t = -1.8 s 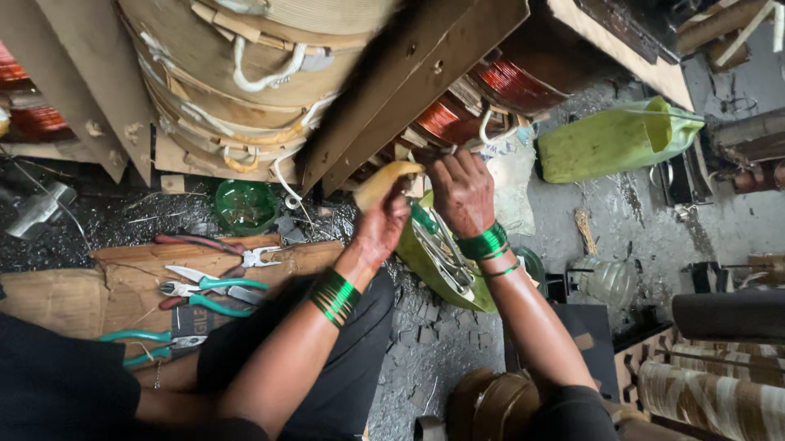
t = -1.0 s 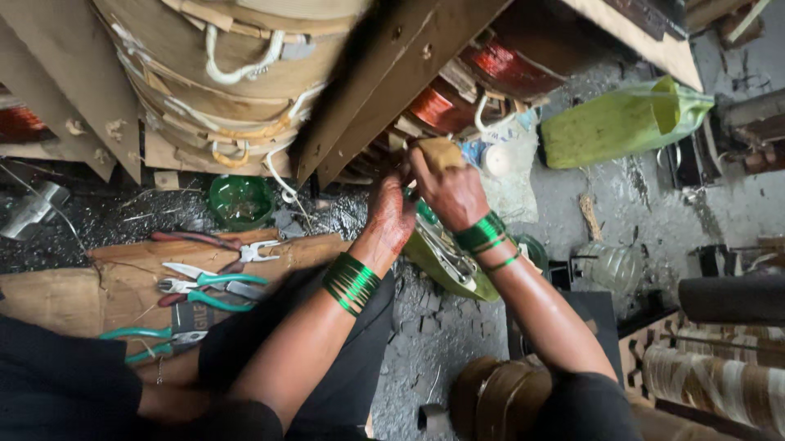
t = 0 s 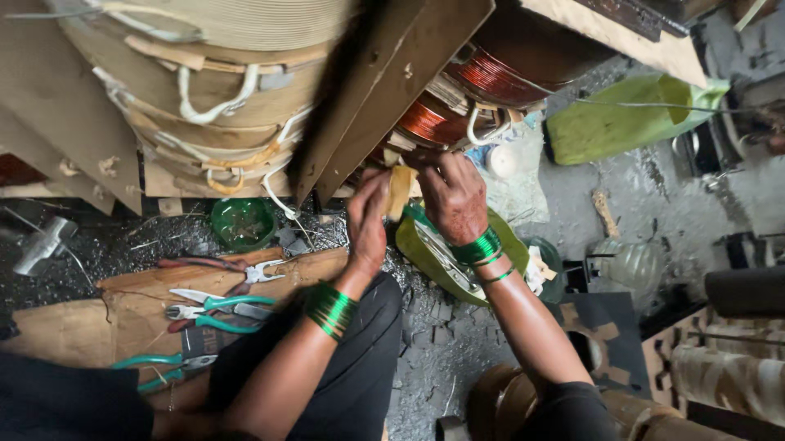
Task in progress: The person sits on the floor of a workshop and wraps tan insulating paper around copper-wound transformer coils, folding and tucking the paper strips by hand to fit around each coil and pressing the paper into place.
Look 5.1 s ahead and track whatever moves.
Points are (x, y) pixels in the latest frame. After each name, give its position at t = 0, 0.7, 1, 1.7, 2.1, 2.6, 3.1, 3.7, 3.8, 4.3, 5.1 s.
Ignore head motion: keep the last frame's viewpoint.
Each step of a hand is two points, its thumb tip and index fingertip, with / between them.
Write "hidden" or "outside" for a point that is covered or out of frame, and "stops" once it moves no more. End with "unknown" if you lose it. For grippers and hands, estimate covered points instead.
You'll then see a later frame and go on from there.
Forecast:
short tan paper strip: (400, 190) (418, 160) (431, 173) (414, 153) (422, 150) (395, 146) (420, 157) (452, 169) (454, 171) (449, 186) (439, 175)
left hand: (392, 187)/(400, 177) (411, 172)/(410, 161) (413, 165)/(407, 162) (403, 163)/(397, 177) (397, 171)/(385, 158) (408, 180)/(409, 153) (418, 153)/(417, 148) (441, 164)/(442, 147) (444, 164)/(444, 149) (443, 172)/(441, 168) (437, 162)/(432, 161)
right hand: (420, 178)/(419, 167) (418, 186)/(428, 164) (429, 190)/(443, 180) (440, 161)/(433, 169) (416, 155)/(430, 160) (422, 152)/(426, 153) (418, 167)/(427, 150) (361, 231)/(356, 221) (296, 247)/(291, 227) (265, 261)/(262, 220) (313, 296)/(312, 270)

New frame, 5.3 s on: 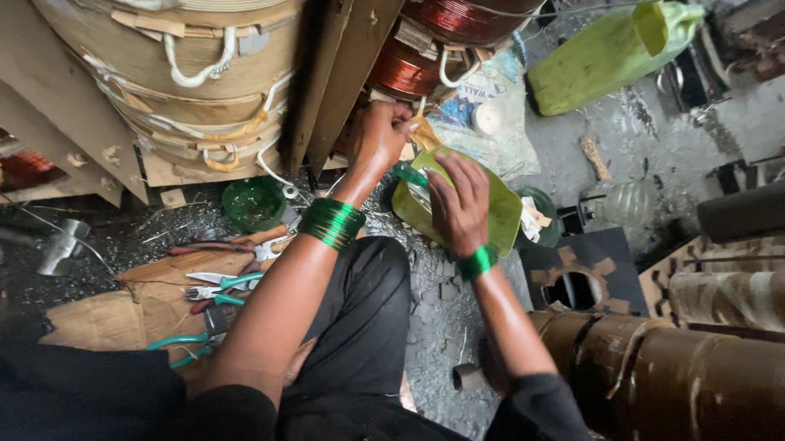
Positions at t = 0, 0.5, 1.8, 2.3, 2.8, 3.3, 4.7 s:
left hand: (420, 119)/(415, 116) (420, 117)/(415, 113) (397, 126)/(392, 120) (391, 132)/(395, 114) (411, 143)/(398, 123) (406, 124)/(404, 126) outside
right hand: (428, 191)/(430, 173) (437, 155)/(422, 142) (426, 139)/(414, 125) (432, 130)/(412, 119) (429, 140)/(423, 126) (431, 123)/(417, 109) (13, 356)/outside

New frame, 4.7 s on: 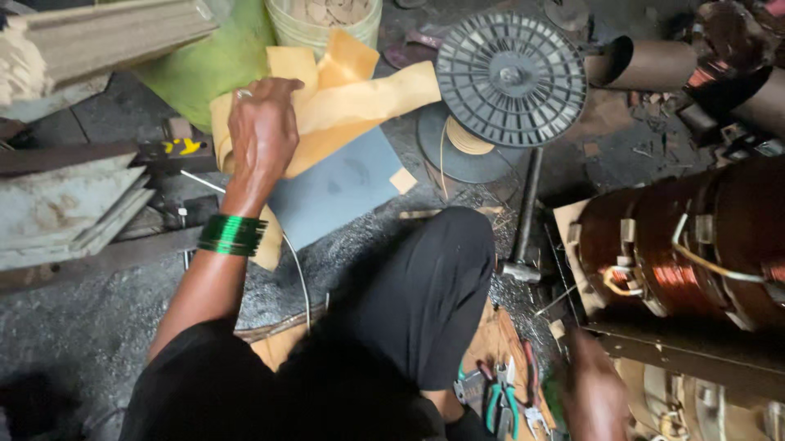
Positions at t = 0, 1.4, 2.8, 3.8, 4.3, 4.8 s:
long tan paper strip: (350, 103) (430, 353) (459, 387) stops
right hand: (511, 325)/(532, 296) outside outside outside outside outside

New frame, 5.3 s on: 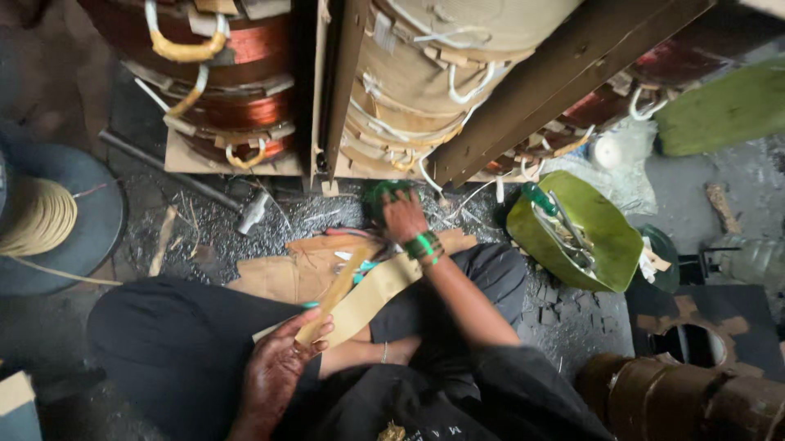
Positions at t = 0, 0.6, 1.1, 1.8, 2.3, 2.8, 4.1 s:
folded tan paper strip: (334, 294) (369, 268) (376, 263) (421, 243) (452, 197) (437, 144) (440, 132)
left hand: (291, 336)/(315, 314) (354, 238)/(365, 226) (381, 222)/(393, 211) (421, 203)/(420, 177) (443, 80)/(436, 73) (441, 81)/(441, 63) (413, 62)/(407, 60)
right hand: (374, 222)/(381, 191) (384, 217)/(392, 184) (432, 241)/(419, 230) (433, 213)/(442, 193) (451, 159)/(445, 161) (420, 102)/(404, 89) (436, 96)/(413, 92)

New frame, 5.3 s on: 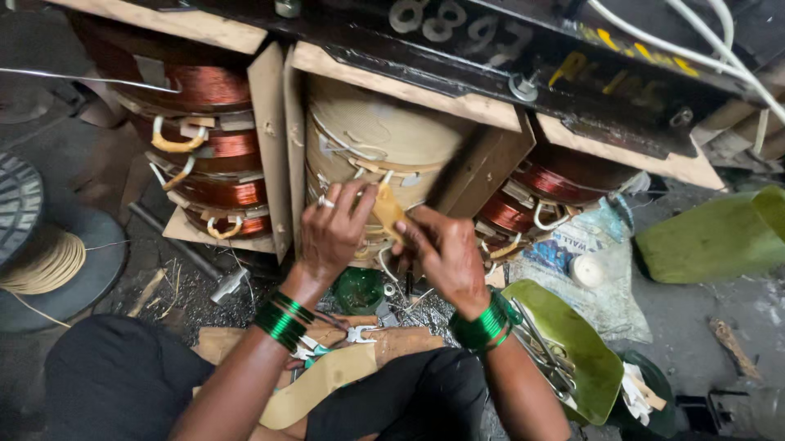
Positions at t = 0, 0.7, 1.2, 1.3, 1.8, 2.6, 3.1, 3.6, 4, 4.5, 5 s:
folded tan paper strip: (391, 213) (389, 166) (383, 165) (382, 167) (386, 179) (383, 236) (394, 220) (372, 176) (403, 182) (386, 210) (365, 220)
left hand: (365, 204)/(372, 185) (383, 195)/(372, 185) (383, 220)/(377, 195) (380, 216)/(373, 193) (397, 220)/(406, 208) (396, 215)/(389, 221) (356, 199)/(370, 204) (373, 194)/(375, 198) (382, 199)/(378, 194) (382, 217)/(371, 211) (370, 200)/(378, 216)
right hand: (401, 225)/(400, 233) (400, 207)/(390, 183) (384, 196)/(385, 183) (386, 195)/(384, 183) (394, 196)/(391, 186) (398, 204)/(391, 193) (391, 211)/(395, 193) (391, 194)/(405, 191) (383, 209)/(385, 190) (392, 204)/(391, 192) (388, 216)/(385, 198)

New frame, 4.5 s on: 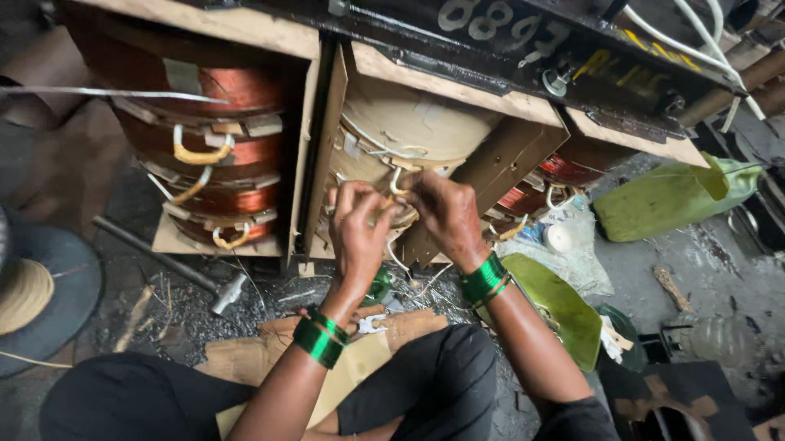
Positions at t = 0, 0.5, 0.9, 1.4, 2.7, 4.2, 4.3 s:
folded tan paper strip: (402, 202) (384, 214) (405, 178) (408, 176) (400, 190) (414, 184) (415, 185)
left hand: (396, 209)/(385, 203) (386, 194)/(393, 208) (393, 187)/(395, 185) (390, 183)/(390, 179) (400, 202)/(399, 193) (400, 188)/(399, 186) (400, 191)/(396, 185)
right hand: (409, 196)/(409, 184) (409, 209)/(407, 192) (406, 194)/(428, 193) (395, 205)/(406, 184) (412, 193)/(412, 188) (409, 211)/(417, 198) (408, 214)/(415, 192)

